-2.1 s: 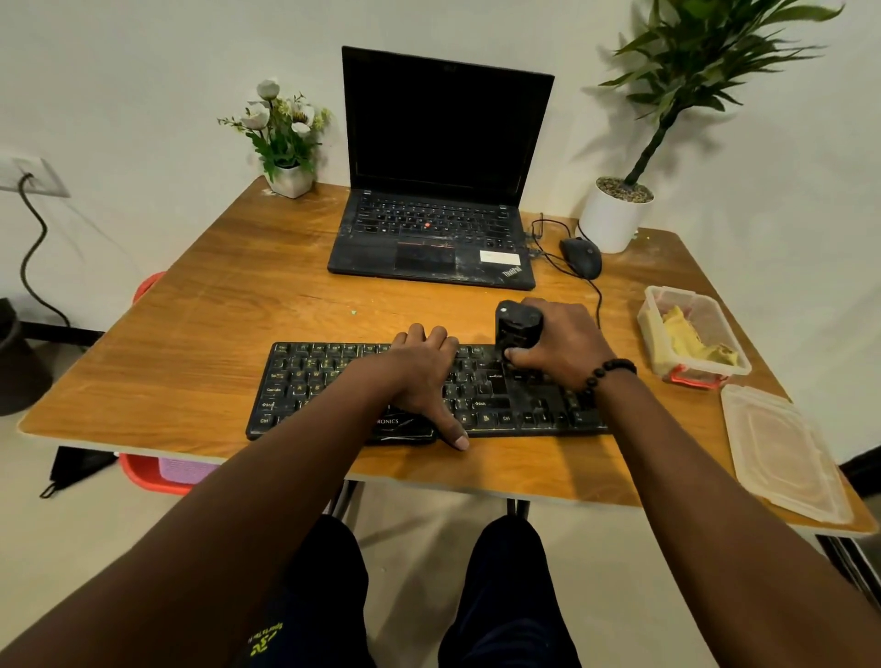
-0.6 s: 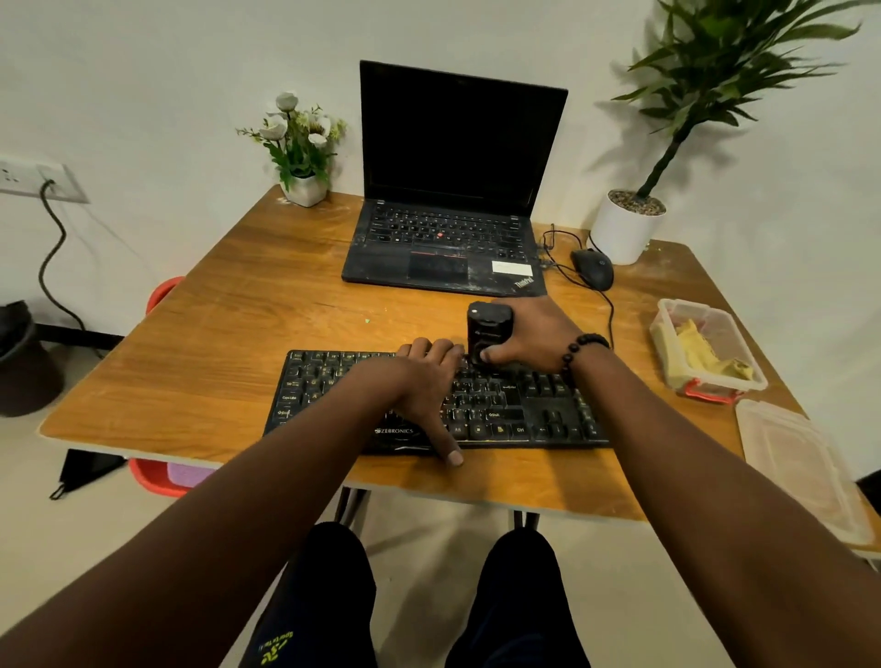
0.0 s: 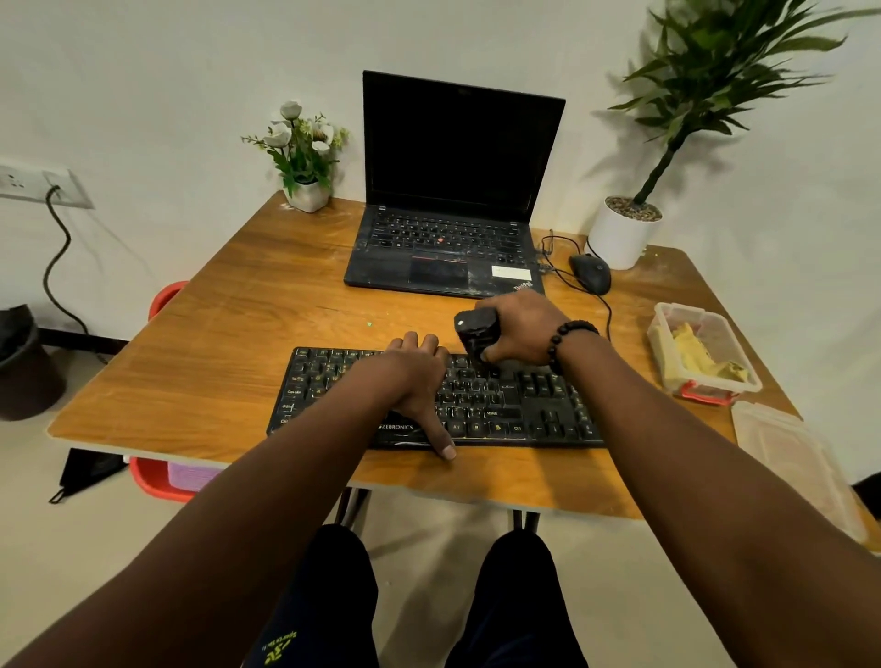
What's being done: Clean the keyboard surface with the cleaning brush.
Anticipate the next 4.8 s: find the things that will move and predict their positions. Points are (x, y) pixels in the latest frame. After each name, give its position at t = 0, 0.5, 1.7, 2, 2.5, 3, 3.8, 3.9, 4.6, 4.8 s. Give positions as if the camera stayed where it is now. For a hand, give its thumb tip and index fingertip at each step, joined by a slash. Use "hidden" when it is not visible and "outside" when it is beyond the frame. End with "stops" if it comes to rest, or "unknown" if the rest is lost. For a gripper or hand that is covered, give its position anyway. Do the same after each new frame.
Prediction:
black cleaning brush: (479, 335) (492, 331) (475, 330) (488, 331) (509, 341) (514, 346) (490, 390) (504, 375) (506, 401) (528, 389)
right hand: (480, 358)/(479, 331) (488, 350)/(490, 321) (472, 350)/(474, 321) (479, 353)/(485, 319) (515, 363)/(510, 339) (499, 370)/(509, 339) (480, 415)/(483, 381) (486, 402)/(495, 366) (481, 413)/(506, 397) (499, 402)/(522, 383)

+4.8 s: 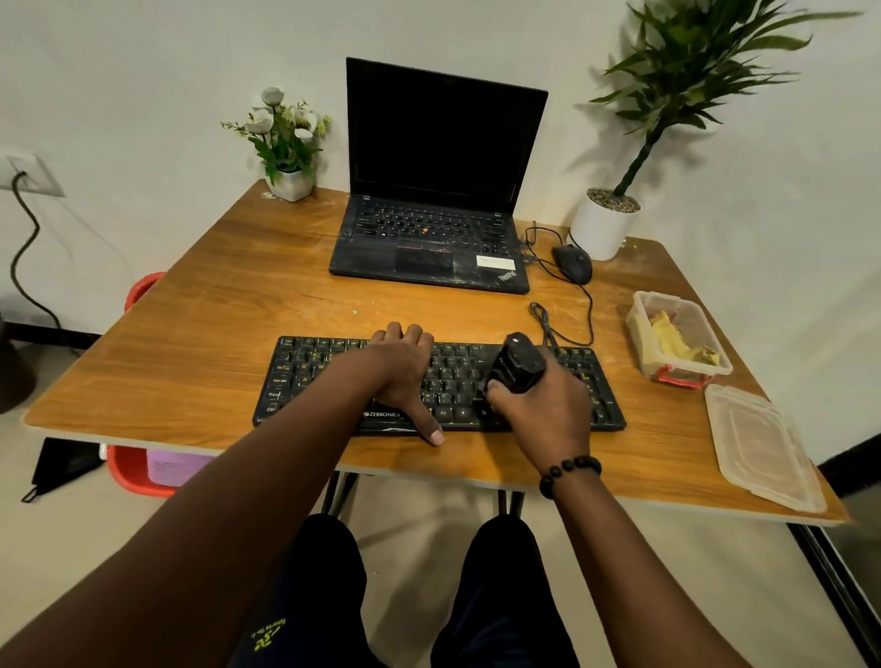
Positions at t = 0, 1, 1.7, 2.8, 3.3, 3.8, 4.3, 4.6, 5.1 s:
black cleaning brush: (512, 372) (490, 400) (490, 373) (466, 361) (466, 351) (467, 376) (459, 370) (463, 364) (488, 343)
left hand: (438, 440)/(427, 343) (457, 443)/(440, 343) (423, 445)/(421, 342) (421, 448)/(422, 342) stops
right hand: (484, 384)/(506, 366) (470, 411)/(487, 386) (476, 398)/(475, 367) (462, 381)/(460, 354) (464, 370)/(461, 343) (463, 411)/(456, 376) (463, 396)/(457, 368) (470, 384)/(464, 356) (476, 372)/(476, 332)

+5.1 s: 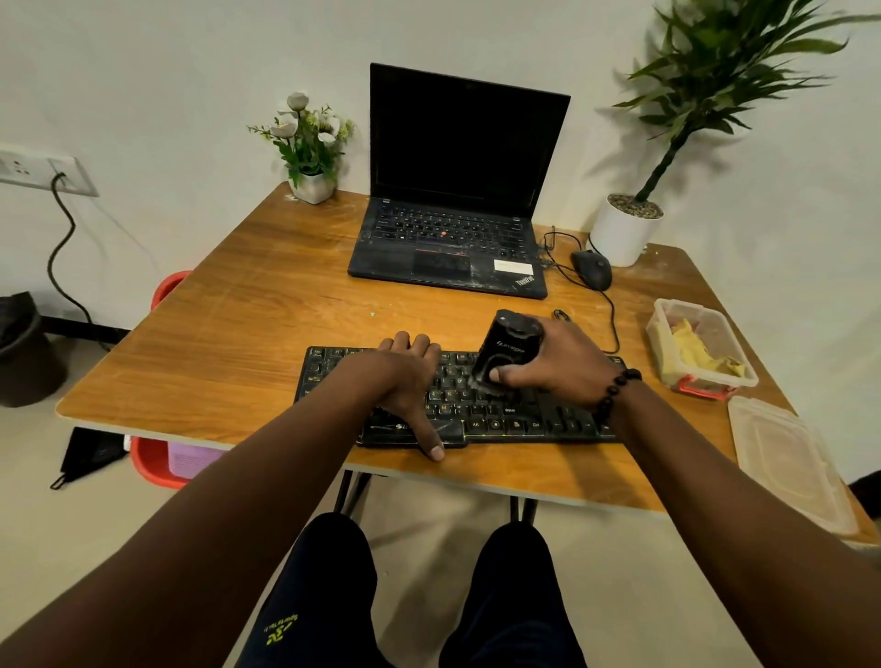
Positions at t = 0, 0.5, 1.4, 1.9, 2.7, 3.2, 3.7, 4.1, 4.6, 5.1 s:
black cleaning brush: (505, 348) (492, 356) (494, 334) (478, 335) (481, 322) (477, 323) (473, 331) (458, 319) (461, 326) (444, 330)
left hand: (437, 456)/(438, 348) (438, 455)/(440, 349) (439, 455)/(441, 348) (438, 453)/(442, 347) (440, 452)/(442, 345) (441, 453)/(442, 344) (399, 450)/(411, 343) stops
right hand: (492, 377)/(493, 336) (487, 384)/(483, 355) (488, 353)/(490, 324) (472, 355)/(475, 328) (478, 340)/(480, 315) (475, 343)/(478, 314) (467, 354)/(469, 327) (455, 338)/(458, 311) (456, 348)/(459, 321) (439, 350)/(444, 324)

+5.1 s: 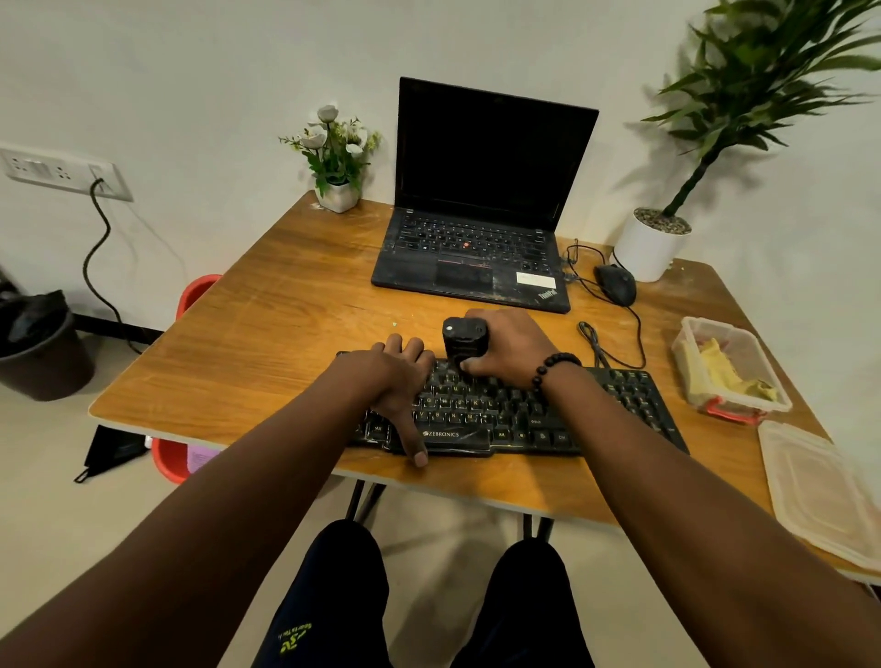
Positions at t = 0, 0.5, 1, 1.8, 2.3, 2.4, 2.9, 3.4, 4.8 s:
black cleaning brush: (465, 343) (457, 334) (485, 342) (492, 341) (494, 366) (502, 365) (494, 386) (520, 394) (495, 442)
right hand: (460, 363)/(465, 337) (449, 356)/(455, 328) (479, 364)/(486, 339) (476, 368)/(486, 337) (475, 391)/(485, 349) (480, 389)/(492, 347) (471, 404)/(493, 378) (492, 403)/(517, 391) (463, 446)/(488, 434)

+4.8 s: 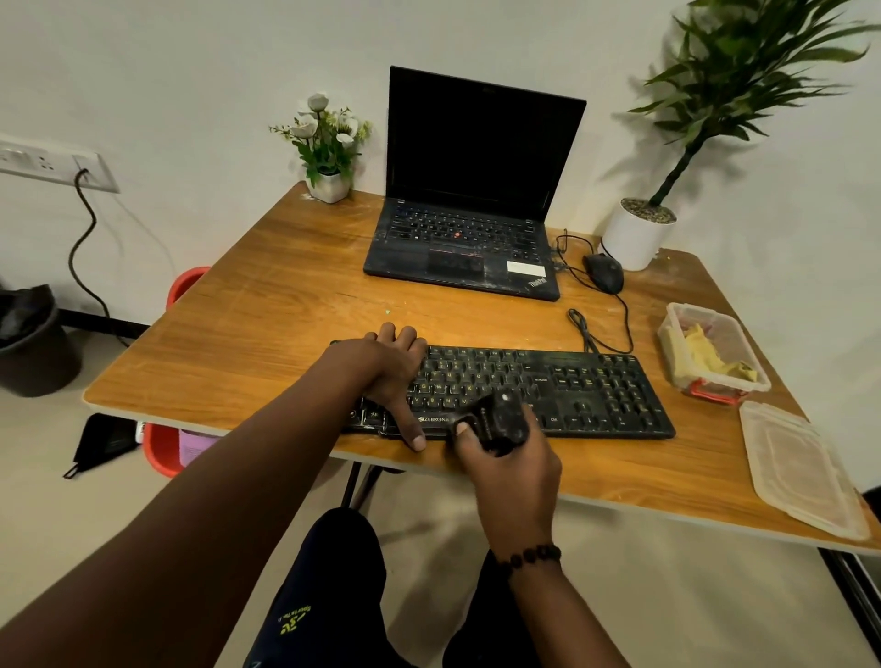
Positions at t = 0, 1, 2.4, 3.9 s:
black cleaning brush: (489, 421) (483, 368) (492, 373) (476, 342)
black wired keyboard: (483, 393) (486, 392) (503, 385) (504, 382)
left hand: (419, 448)/(423, 346) (420, 449)/(425, 347) (399, 437)/(402, 332) (388, 438)/(399, 337)
right hand: (458, 426)/(482, 414) (467, 395)/(470, 364) (484, 399)/(482, 371) (476, 364)/(475, 340)

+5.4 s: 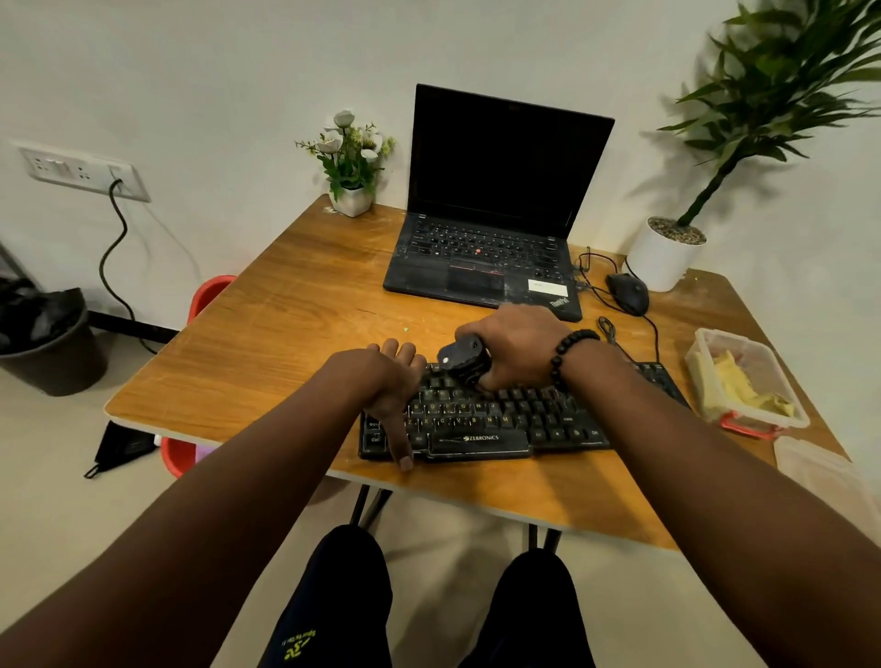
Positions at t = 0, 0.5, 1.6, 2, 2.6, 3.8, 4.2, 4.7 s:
black cleaning brush: (465, 359) (487, 345) (468, 339) (458, 347) (454, 324) (486, 315) (447, 331) (449, 345)
left hand: (405, 462)/(417, 360) (406, 461)/(418, 358) (408, 461)/(417, 359) (408, 463)/(417, 361) (410, 460)/(420, 357) (412, 466)/(422, 359) (411, 467)/(421, 342) (414, 466)/(414, 337)
right hand: (469, 376)/(466, 351) (489, 362)/(486, 334) (463, 350)/(469, 327) (458, 368)/(459, 344) (452, 350)/(453, 322) (465, 336)/(478, 305) (446, 353)/(449, 327) (447, 366)/(445, 342)

